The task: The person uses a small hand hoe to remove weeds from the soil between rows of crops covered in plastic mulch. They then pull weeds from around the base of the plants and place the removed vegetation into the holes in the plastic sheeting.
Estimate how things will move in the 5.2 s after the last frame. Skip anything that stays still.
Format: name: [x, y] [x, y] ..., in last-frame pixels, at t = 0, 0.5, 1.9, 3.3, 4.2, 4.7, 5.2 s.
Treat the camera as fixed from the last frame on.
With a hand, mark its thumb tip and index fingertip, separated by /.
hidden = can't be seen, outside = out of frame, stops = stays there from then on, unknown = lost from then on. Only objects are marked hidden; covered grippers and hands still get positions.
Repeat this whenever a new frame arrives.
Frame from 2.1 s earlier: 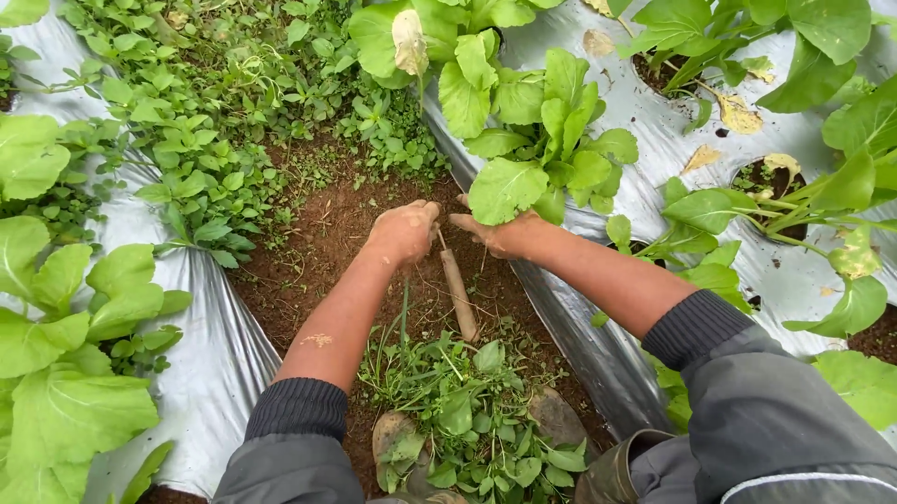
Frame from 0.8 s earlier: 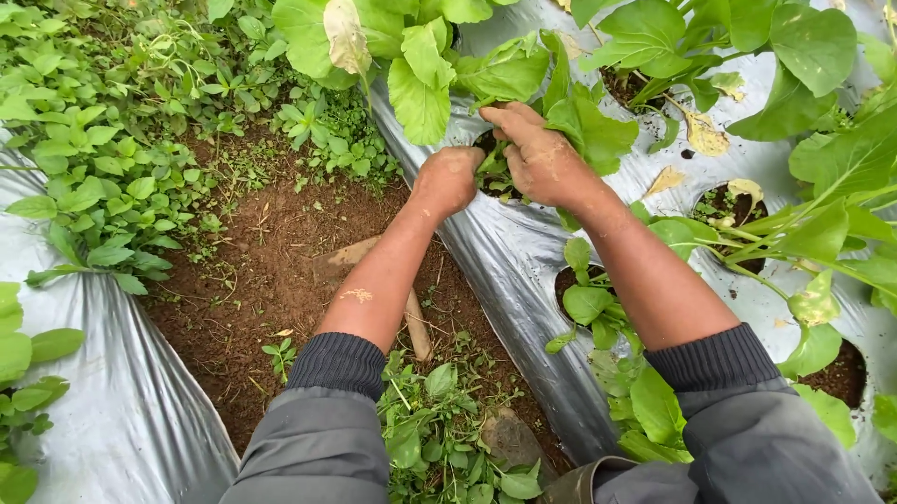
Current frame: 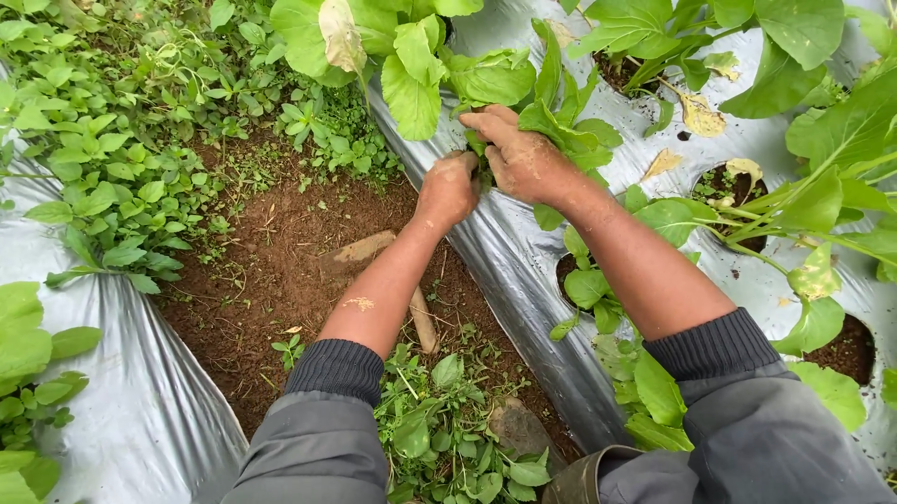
small hand hoe with wooden handle: [416, 298] [416, 298] [416, 298] [416, 298] [402, 280] [348, 247] [279, 287]
pile of loose green weeds: [442, 427] [442, 427] [442, 427] [442, 427] [426, 469] [381, 405] [381, 405]
left hand: [480, 187]/[474, 170] [466, 171]/[469, 149] [505, 360]/[507, 330] [385, 332]/[391, 308] [428, 444]/[428, 418] [315, 306]/[301, 306] [248, 304]/[225, 270]
right hand: [493, 151]/[460, 117] [489, 148]/[459, 115] [708, 185]/[700, 171] [494, 292]/[492, 288] [397, 328]/[396, 308] [356, 300]/[360, 285] [325, 324]/[294, 315]

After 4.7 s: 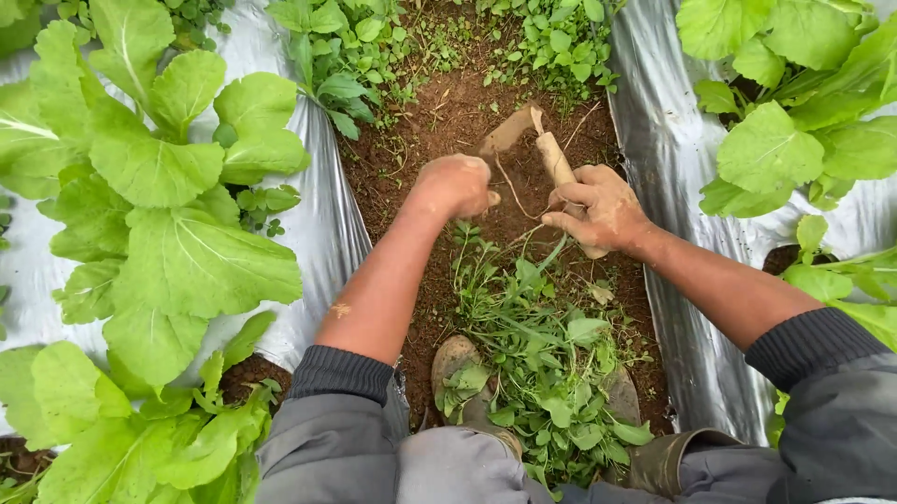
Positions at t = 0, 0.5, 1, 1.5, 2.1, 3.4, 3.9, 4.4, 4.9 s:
small hand hoe with wooden handle: [554, 157] [463, 176] [437, 178] [506, 163] [446, 120] stops
left hand: [500, 206]/[480, 202] [432, 182]/[417, 140] [433, 181]/[437, 152] [412, 151]/[411, 124] [323, 121]/[294, 108] [23, 164]/outside outside outside outside
right hand: [546, 215]/[554, 200] [512, 228]/[479, 209] [457, 220]/[444, 205] [441, 160]/[452, 156] [391, 88]/[364, 67] [256, 189]/[256, 200] [264, 182]/[245, 182] [201, 188]/[207, 186] [268, 163]/[239, 164]

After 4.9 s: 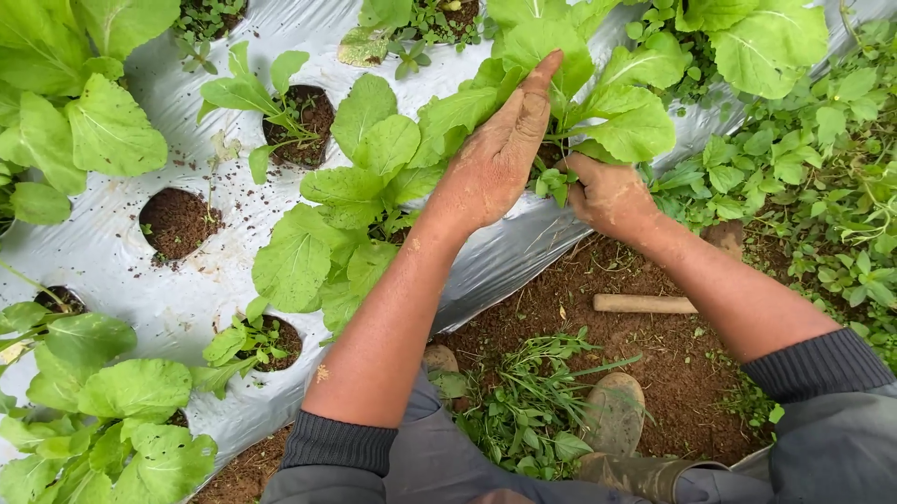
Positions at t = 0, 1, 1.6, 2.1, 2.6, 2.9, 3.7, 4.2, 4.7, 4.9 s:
handful of weeds with a broad leaf and a yellowed leaf: [428, 25] [428, 25] [428, 25] [402, 18] [409, 21] outside outside [412, 21] [434, 36] outside
left hand: [538, 90]/[561, 50] [412, 80]/[428, 89] [462, 132]/[454, 64] [491, 136]/[457, 67] [423, 63]/[374, 46] [435, 49]/[370, 28] outside outside [371, 13]/outside [370, 6]/outside
right hand: [574, 185]/[564, 163] [674, 70]/[689, 84] [449, 38]/[453, 31] [450, 0]/[454, 8] [449, 35]/[456, 18] [437, 14]/[439, 8] [459, 23]/[452, 28] [440, 36]/outside [479, 2]/[451, 10] outside

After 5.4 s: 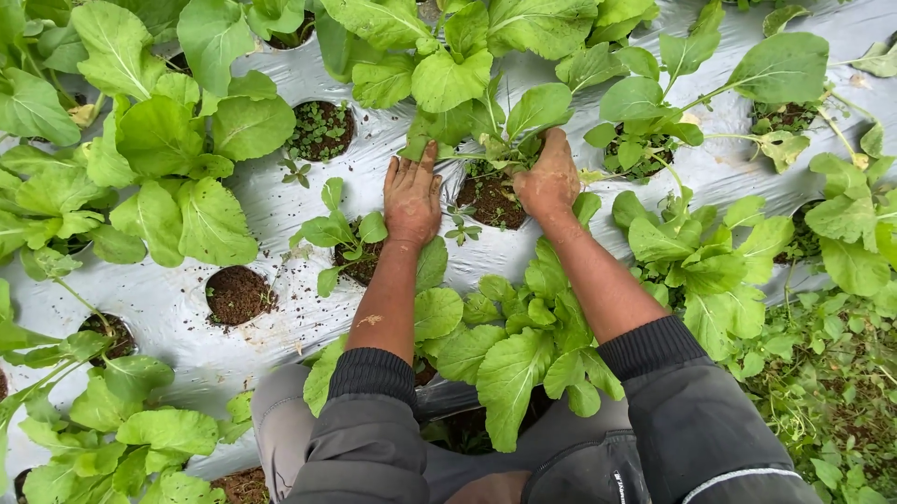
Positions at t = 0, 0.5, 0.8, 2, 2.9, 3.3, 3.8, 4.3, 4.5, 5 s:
handful of weeds with a broad leaf and a yellowed leaf: [516, 147] [522, 165] [536, 192] [492, 187] [458, 228] [463, 199] [457, 175] [453, 219] [451, 172] [502, 205]
right hand: [516, 174]/[541, 144] [540, 187]/[539, 184] [533, 204]/[532, 203] [504, 198]/[488, 187] [498, 228]/[480, 213] [495, 214]/[492, 173] [475, 195]/[493, 168] [487, 228]/[481, 197] [468, 196]/[485, 173] [531, 224]/[526, 199]

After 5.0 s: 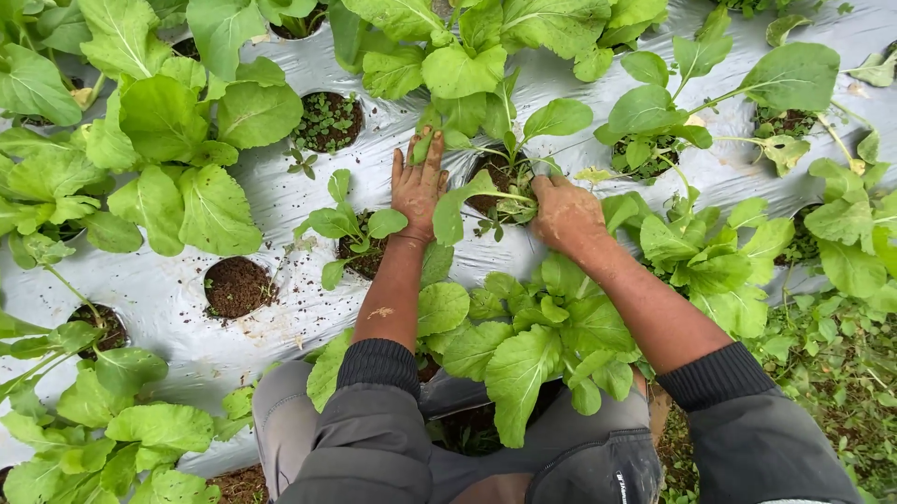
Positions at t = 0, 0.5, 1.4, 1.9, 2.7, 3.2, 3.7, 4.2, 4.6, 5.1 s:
handful of weeds with a broad leaf and a yellowed leaf: [510, 204] [494, 176] [469, 197] [700, 241] hidden hidden hidden hidden hidden hidden
handful of small weeds and thin stalks: [643, 157] [643, 157] [643, 157] [643, 157] [643, 157] [643, 157] [620, 159] [724, 130] [645, 160] [643, 169]
left hand: [448, 170]/[436, 139] [446, 169]/[436, 137] [442, 174]/[433, 144] [450, 169]/[438, 137] [638, 243]/[668, 228] [649, 179]/[653, 155] [633, 157]/[648, 112] [619, 158]/[622, 118] [627, 154]/[626, 115] [623, 154]/[628, 113]
right hand: [538, 224]/[534, 199] [524, 198]/[520, 179] [503, 196]/[489, 172] [709, 283]/[705, 245] [834, 335]/[832, 332] [689, 161]/[710, 117] [637, 150]/[628, 136] [717, 134]/[718, 120] [658, 152]/[666, 156] [653, 183]/[651, 157]

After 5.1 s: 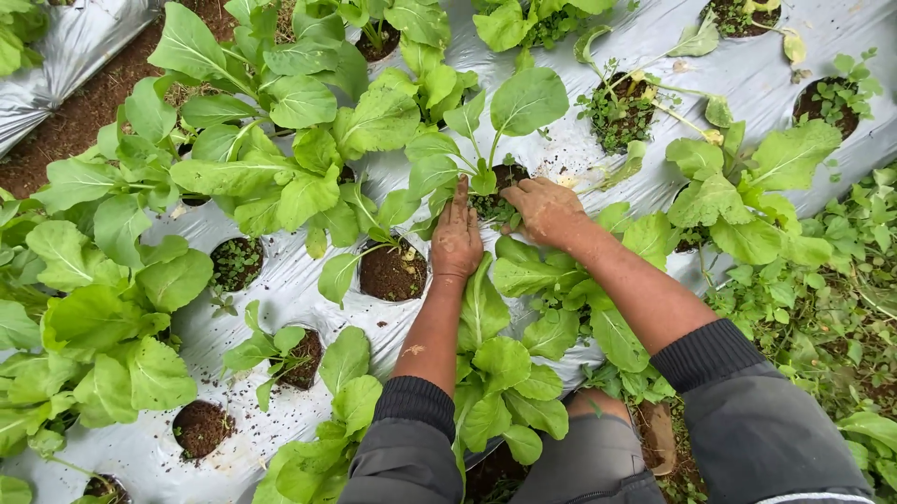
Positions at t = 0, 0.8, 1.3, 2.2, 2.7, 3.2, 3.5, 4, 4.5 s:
handful of small weeds and thin stalks: [505, 214] [520, 188] [517, 221] [542, 213] [522, 195] [584, 142] [518, 187] [560, 207] [618, 119]
left hand: [472, 211]/[461, 177] [470, 213]/[460, 178] [455, 204]/[446, 171] [468, 207]/[457, 182] [473, 208]/[461, 175] [473, 207]/[464, 173] [475, 208]/[467, 174] [485, 214]/[474, 179] [506, 238]/[500, 203]
right hand: [518, 223]/[508, 201] [510, 190]/[504, 192] [524, 223]/[513, 215] [559, 216]/[547, 198] [537, 201]/[529, 184] [570, 150]/[578, 141] [531, 180]/[517, 160] [561, 207]/[556, 196] [633, 156]/[635, 127]

